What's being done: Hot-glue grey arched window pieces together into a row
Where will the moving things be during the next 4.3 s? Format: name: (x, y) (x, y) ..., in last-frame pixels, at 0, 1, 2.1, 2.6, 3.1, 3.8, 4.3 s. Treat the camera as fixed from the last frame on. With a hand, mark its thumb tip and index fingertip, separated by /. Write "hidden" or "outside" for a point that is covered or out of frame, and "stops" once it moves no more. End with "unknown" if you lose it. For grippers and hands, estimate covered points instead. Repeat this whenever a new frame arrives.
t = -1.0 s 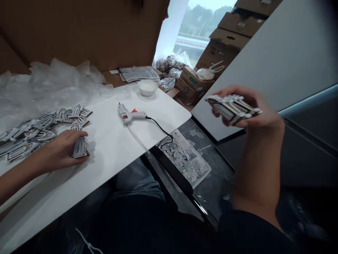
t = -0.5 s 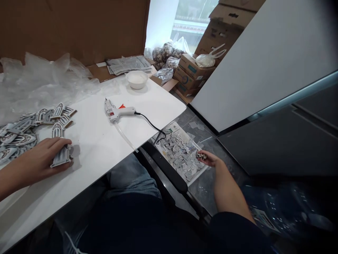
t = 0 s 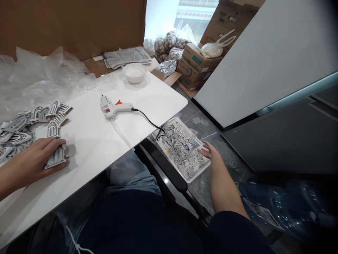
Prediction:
stack of grey arched window pieces: (57, 157) (117, 181) hidden hidden hidden hidden hidden
left hand: (66, 158)/(66, 144) (112, 174)/(131, 152) (94, 185)/(88, 200) (76, 177)/(64, 178) (25, 213)/(7, 207) outside outside

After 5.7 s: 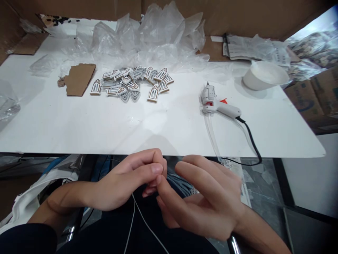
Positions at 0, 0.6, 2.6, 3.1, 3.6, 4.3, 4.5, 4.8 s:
left hand: (165, 162)/(155, 179) (165, 162)/(154, 179) (167, 160)/(156, 180) (168, 161)/(157, 181) (168, 161)/(158, 180) (163, 155)/(160, 179) (165, 157)/(159, 177) (156, 150)/(161, 184)
right hand: (166, 181)/(153, 180) (161, 179)/(153, 180) (154, 194)/(151, 174) (156, 197)/(152, 174) (160, 184)/(152, 174) (167, 184)/(157, 169) (163, 185)/(155, 167) (163, 191)/(160, 171)

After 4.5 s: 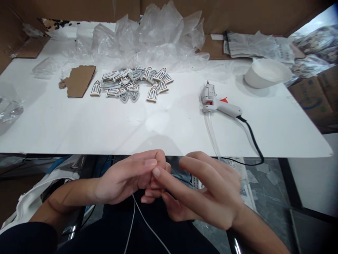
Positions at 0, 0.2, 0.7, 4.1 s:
left hand: (160, 157)/(155, 177) (152, 150)/(157, 184) (150, 152)/(156, 185) (114, 90)/(118, 80)
right hand: (160, 185)/(151, 167) (160, 191)/(156, 171) (172, 183)/(164, 165) (172, 52)/outside

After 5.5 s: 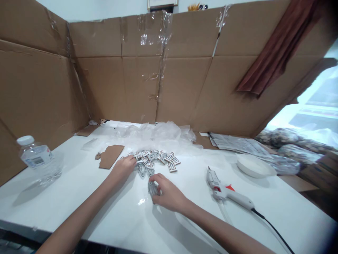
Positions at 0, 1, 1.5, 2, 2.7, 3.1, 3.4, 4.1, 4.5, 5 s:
grey arched window piece: (134, 162) (132, 193) stops
grey arched window piece: hidden (154, 159) (170, 188) (167, 190) stops
grey arched window piece: (122, 160) (122, 160) (121, 163) (120, 167) (122, 181) (122, 183) (124, 189) stops
grey arched window piece: hidden hidden hidden (165, 157) (168, 156) (173, 167) (176, 182) (178, 190) stops
grey arched window piece: hidden hidden hidden hidden hidden hidden hidden (134, 158) (122, 163) (114, 181)
grey arched window piece: hidden hidden hidden hidden hidden hidden hidden hidden (153, 155) (170, 167)
left hand: (137, 163)/(137, 165) (128, 172)/(125, 172) (124, 167)/(121, 162) (122, 167)/(119, 165) (124, 179)/(122, 174) (124, 183)/(126, 175) (130, 179)/(127, 177) (138, 158)/(138, 154) (128, 162)/(126, 157) (121, 173)/(120, 173)
right hand: (156, 197)/(150, 184) (153, 162)/(157, 163) (166, 180)/(175, 185) (165, 163)/(167, 160) (166, 155)/(168, 151) (174, 162)/(168, 163) (177, 188)/(177, 181) (165, 177)/(163, 168) (150, 161)/(150, 155) (179, 174)/(171, 175)

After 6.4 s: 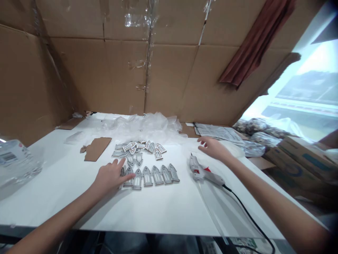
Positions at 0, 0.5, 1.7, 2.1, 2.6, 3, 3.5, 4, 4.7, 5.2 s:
small translucent white sheets: hidden hidden (234, 139) (232, 141) (228, 143) (226, 146) (223, 149) (227, 147) (148, 161) (141, 172)
left hand: (133, 171)/(125, 160) (126, 157)/(122, 164) (114, 143)/(119, 147) (124, 155)/(125, 161) (134, 163)/(132, 171) (136, 166)/(133, 173) (137, 168)/(135, 176) (135, 164)/(130, 173) (140, 162)/(143, 161) (143, 165)/(141, 172)
right hand: (198, 147)/(198, 144) (221, 146)/(223, 144) (229, 138)/(230, 137) unknown

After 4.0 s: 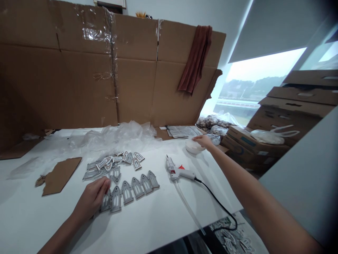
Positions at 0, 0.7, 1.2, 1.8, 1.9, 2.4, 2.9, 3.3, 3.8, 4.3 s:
small translucent white sheets: (192, 143) (123, 174) (117, 188) (113, 187) (113, 187) (114, 187) (114, 187) (115, 188) (115, 188) (116, 190)
left hand: (109, 181)/(105, 193) (113, 178)/(119, 175) (117, 180)/(117, 188) (114, 179)/(112, 189) (114, 179)/(112, 189) (114, 180)/(111, 190) (115, 180)/(112, 190) (115, 180)/(112, 191) (115, 180)/(112, 191) (117, 182)/(114, 193)
right hand: (192, 138)/(193, 138) (124, 173)/(126, 168) (115, 182)/(120, 180) (153, 177)/(152, 179) (155, 179)/(153, 183) (153, 182)/(149, 178) (153, 179)/(148, 176) (151, 178)/(154, 174) (153, 179)/(156, 175) (143, 178)/(145, 179)

